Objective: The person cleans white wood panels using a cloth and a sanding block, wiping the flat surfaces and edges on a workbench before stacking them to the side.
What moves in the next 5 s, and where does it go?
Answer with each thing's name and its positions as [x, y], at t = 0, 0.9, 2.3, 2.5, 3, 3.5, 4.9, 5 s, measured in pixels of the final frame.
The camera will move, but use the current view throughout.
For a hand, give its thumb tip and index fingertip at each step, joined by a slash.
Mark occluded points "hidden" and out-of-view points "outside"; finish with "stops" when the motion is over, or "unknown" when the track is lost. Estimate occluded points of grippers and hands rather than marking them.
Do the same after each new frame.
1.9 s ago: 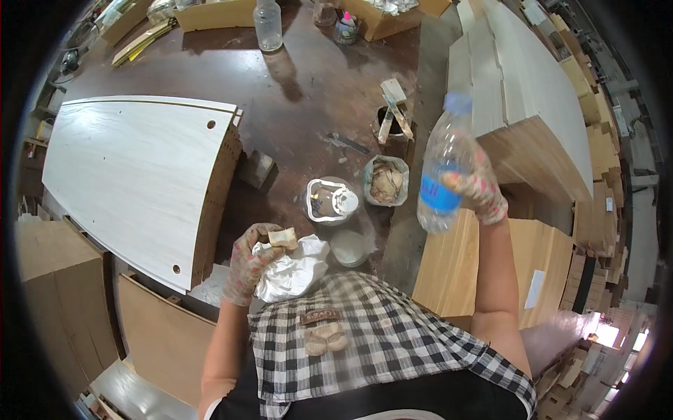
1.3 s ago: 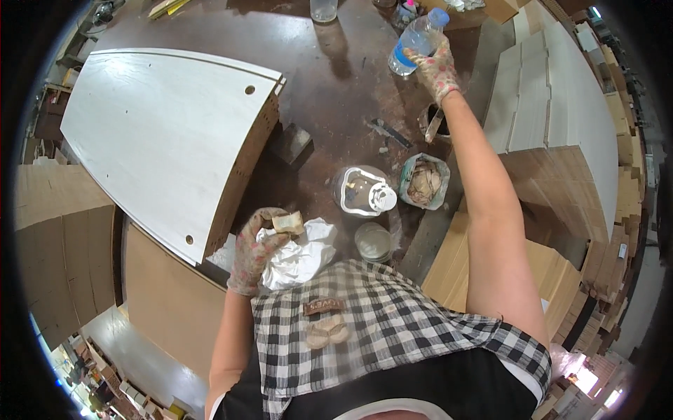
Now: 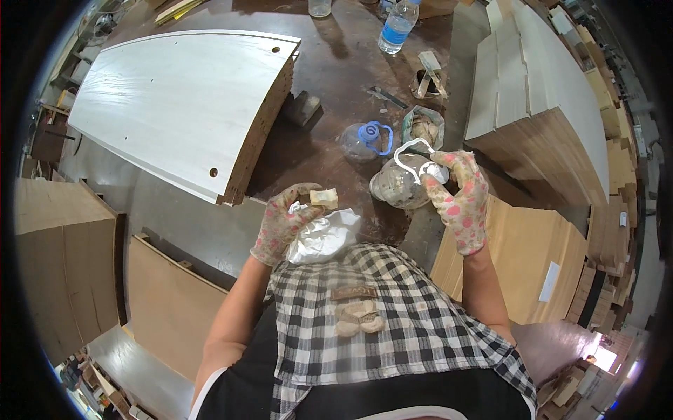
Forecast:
clear jug with white handle: [407, 180] [442, 201] hidden hidden hidden hidden hidden hidden
white cloth: [323, 236] [341, 260] [379, 207] [415, 234] [427, 241] [433, 240] [340, 244] [342, 244]
small yellow and brown sponge: [324, 197] [339, 213] [440, 133] [438, 138] [272, 166] [258, 152] [268, 182] [264, 181]
left hand: [323, 209]/[320, 191] [339, 227]/[339, 199] [384, 170]/[372, 150] [416, 220]/[412, 205] [424, 234]/[427, 222] [424, 241]/[432, 222] [326, 238]/[320, 230] [326, 237]/[319, 229]
right hand: [427, 177]/[436, 158] [354, 232]/[354, 193] [457, 129]/[437, 108] [457, 138]/[439, 111] [286, 169]/[261, 162] [272, 155]/[246, 148] [278, 181]/[262, 187] [276, 180]/[259, 186]

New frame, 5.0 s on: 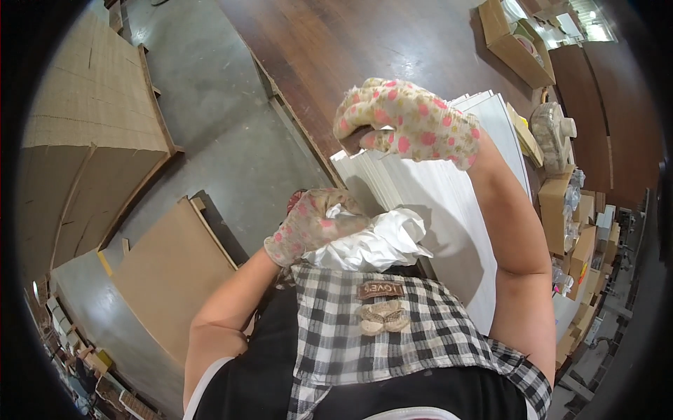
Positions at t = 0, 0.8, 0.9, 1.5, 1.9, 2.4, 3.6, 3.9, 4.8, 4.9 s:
white cloth: [373, 241] [341, 229] [342, 228] [291, 177] [329, 137] [285, 160] [308, 202] [339, 201] [329, 158] [299, 162]
small yellow and brown sponge: [355, 140] [347, 148] [354, 147] [419, 102] [424, 128] [428, 134] [416, 159] [378, 175] [469, 164] [471, 170]
left hand: [364, 227]/[358, 217] [335, 209]/[326, 205] [337, 209]/[326, 204] [282, 163]/[274, 158] [324, 151]/[320, 144] [284, 152]/[280, 148] [361, 217]/[382, 171] [342, 222]/[352, 199] [331, 171]/[334, 158] [295, 147]/[294, 139]
right hand: [366, 146]/[348, 141] [359, 148]/[345, 146] [359, 149]/[349, 147] [437, 108]/[423, 86] [437, 140]/[431, 115] [443, 147]/[436, 122] [417, 181]/[429, 151] [375, 192]/[377, 161] [483, 174]/[486, 155] [482, 177]/[485, 158]

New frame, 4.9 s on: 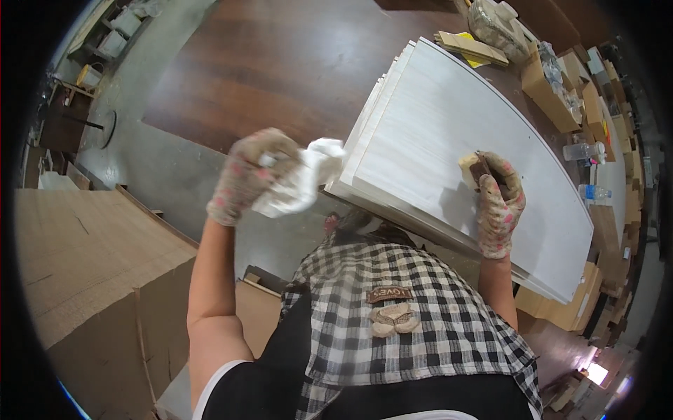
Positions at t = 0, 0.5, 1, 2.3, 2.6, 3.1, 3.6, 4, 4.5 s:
white cloth: [302, 178] [292, 103] [431, 129] [227, 113] [170, 141] [152, 150] [83, 124] [111, 209] [131, 215]
small yellow and brown sponge: [473, 169] [474, 173] [494, 177] hidden hidden hidden hidden hidden hidden
white wood panel: [473, 168] [473, 168] [473, 168] [473, 168] [329, 173] [311, 168] [213, 82] [299, 171] [349, 167]
left hand: [297, 165]/[295, 157] [289, 74]/[286, 76] [394, 138]/[413, 125] [219, 94]/[213, 101] [164, 123]/[163, 119] [149, 128]/[153, 132] [62, 124]/[72, 111] [113, 188]/[120, 178] [137, 191]/[141, 189]
right hand: [484, 175]/[486, 156] [490, 177]/[488, 157] [503, 182]/[502, 164] [561, 137]/[562, 135] [526, 148]/[537, 146] [564, 125]/[558, 134] unknown

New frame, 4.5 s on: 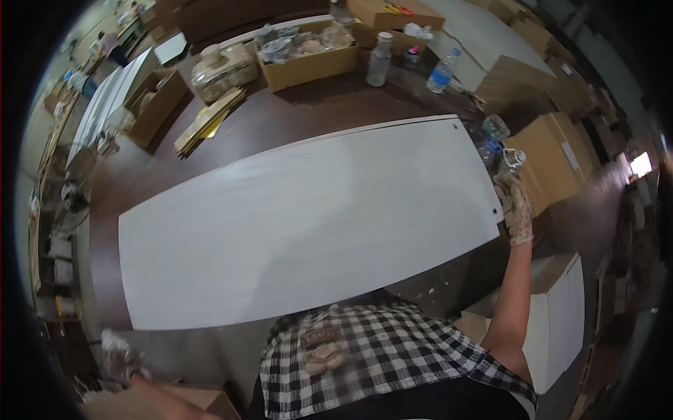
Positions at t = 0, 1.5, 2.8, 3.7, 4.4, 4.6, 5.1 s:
white cloth: [116, 344] [205, 213] [204, 252] [184, 334] [188, 326] [174, 312] [210, 226]
dark gray sanding block: hidden hidden [388, 154] [184, 199] [180, 203] [173, 201] [239, 181]
white wood panel: [310, 220] [299, 242] [305, 242] stops
left hand: [111, 317]/[113, 314] [204, 178]/[199, 180] [190, 218]/[186, 219] [224, 339]/[218, 329] [226, 344]/[222, 323] [193, 320]/[188, 305] [206, 208]/[201, 197]
right hand: [515, 184]/[505, 176] [412, 150]/[405, 137] [379, 158]/[375, 135] [176, 212]/[172, 196] [175, 207]/[173, 195] [177, 207]/[178, 198] [245, 184]/[244, 167]

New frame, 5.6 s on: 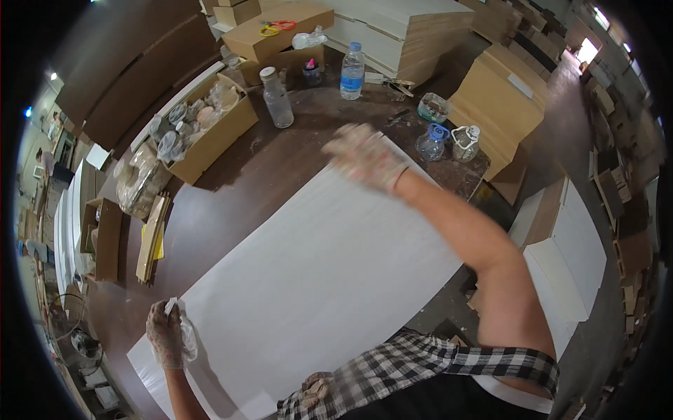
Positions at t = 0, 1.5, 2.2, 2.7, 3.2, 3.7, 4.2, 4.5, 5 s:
white cloth: [185, 332] [167, 350] [141, 307] [146, 285] [197, 228] [215, 380] [253, 388] [264, 381] [293, 381]
dark gray sanding block: hidden hidden [451, 189] [435, 192] [433, 227] [315, 302] [252, 352] [218, 354] [206, 379]
left hand: [172, 307]/[167, 304] [152, 324]/[149, 322] [131, 283]/[126, 279] [138, 257]/[133, 253] [179, 199]/[174, 193] [188, 372]/[188, 366] [232, 382]/[234, 380] [248, 370]/[249, 367] [273, 365]/[268, 358]
right hand: [337, 165]/[333, 151] [369, 139]/[362, 127] [441, 197]/[450, 179] [413, 211]/[422, 190] [406, 231]/[412, 207] [297, 321]/[292, 300] [253, 362]/[238, 351] [226, 362]/[211, 353] [213, 383]/[197, 376]

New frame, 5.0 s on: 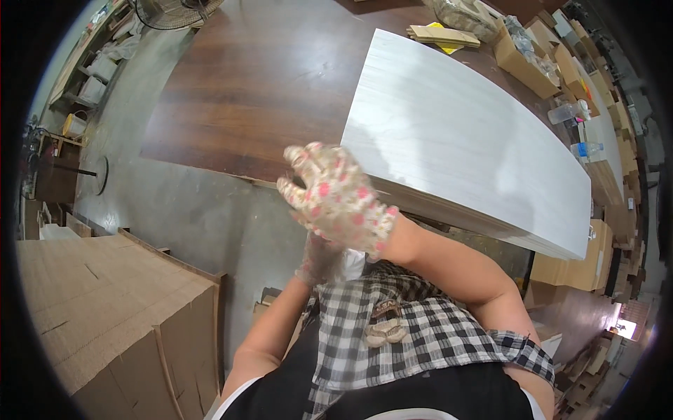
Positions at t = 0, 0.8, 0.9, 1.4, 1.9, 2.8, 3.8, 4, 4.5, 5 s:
white cloth: [352, 262] [352, 246] [360, 236] [399, 147] [302, 142] [460, 204] [235, 171] [391, 225] [326, 61] [366, 58]
dark gray sanding block: [305, 184] [489, 228] hidden hidden hidden [567, 224] [577, 243] [575, 245] [572, 242] [570, 236]
left hand: [351, 231]/[351, 220] [360, 232]/[361, 222] [363, 222]/[363, 210] [392, 151]/[390, 117] [303, 134]/[297, 109] [483, 220]/[486, 203] [239, 170]/[231, 153] [407, 232]/[424, 212] [322, 67]/[318, 57] [350, 63]/[343, 53]
right hand: [307, 195]/[297, 170] [452, 213]/[471, 192] [405, 195]/[423, 166] [455, 190]/[468, 177] [503, 208]/[514, 197] [566, 229]/[581, 224] [584, 244]/[584, 227] [582, 246]/[581, 231] [581, 244]/[580, 227] [582, 240]/[577, 225]

